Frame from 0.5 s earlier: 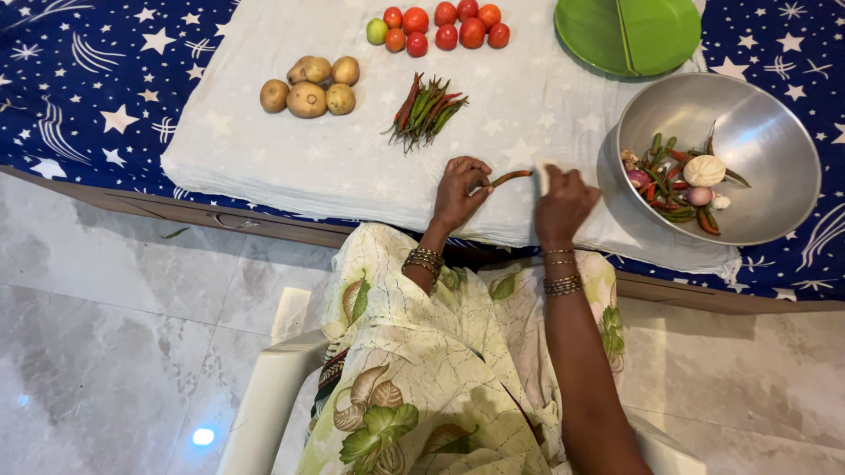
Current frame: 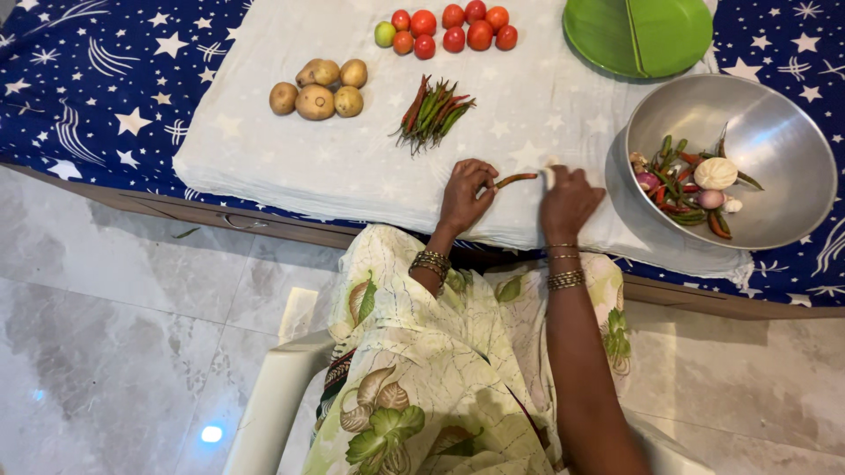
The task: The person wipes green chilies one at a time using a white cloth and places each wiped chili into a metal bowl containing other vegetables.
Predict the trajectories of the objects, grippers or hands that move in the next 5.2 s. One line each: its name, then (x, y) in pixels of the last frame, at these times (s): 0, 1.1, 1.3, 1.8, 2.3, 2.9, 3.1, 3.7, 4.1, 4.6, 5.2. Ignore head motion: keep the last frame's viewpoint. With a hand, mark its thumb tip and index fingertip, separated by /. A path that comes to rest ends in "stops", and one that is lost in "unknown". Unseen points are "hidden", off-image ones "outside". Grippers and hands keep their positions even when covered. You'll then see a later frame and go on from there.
long reddish-green chili: (516, 177) (511, 176) (504, 178) (510, 177) (504, 182) (516, 175) (511, 182) (507, 182) (495, 159) hidden hidden
small white wiping cloth: (549, 177) (561, 178) (516, 186) (544, 176) (512, 184) (492, 187) (525, 181) (519, 181) (554, 176) stops
left hand: (494, 191)/(487, 188) (492, 180)/(492, 177) (490, 181)/(490, 176) (491, 181)/(490, 179) (493, 187)/(485, 188) (487, 188)/(487, 182) (494, 191)/(486, 190) (493, 192)/(485, 191) (481, 177)/(478, 178) (415, 119)/(412, 121) (475, 115)/(470, 99)
right hand: (556, 178)/(553, 168) (566, 188)/(564, 168) (509, 180)/(516, 169) (554, 184)/(554, 164) (518, 187)/(514, 178) (495, 198)/(489, 187) (534, 182)/(527, 170) (528, 195)/(521, 174) (560, 192)/(558, 169) stops

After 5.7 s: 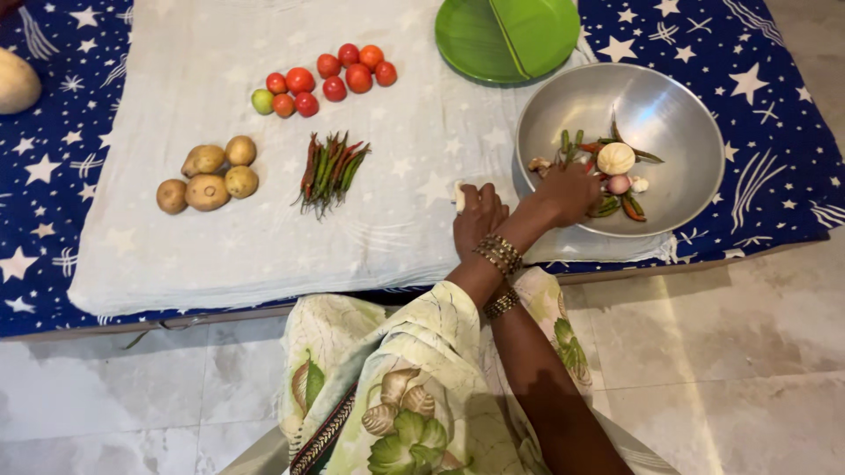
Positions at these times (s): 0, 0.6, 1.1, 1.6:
left hand: (586, 214)/(588, 209) (565, 168)/(568, 165) (571, 153)/(573, 151) (570, 181)/(569, 183)

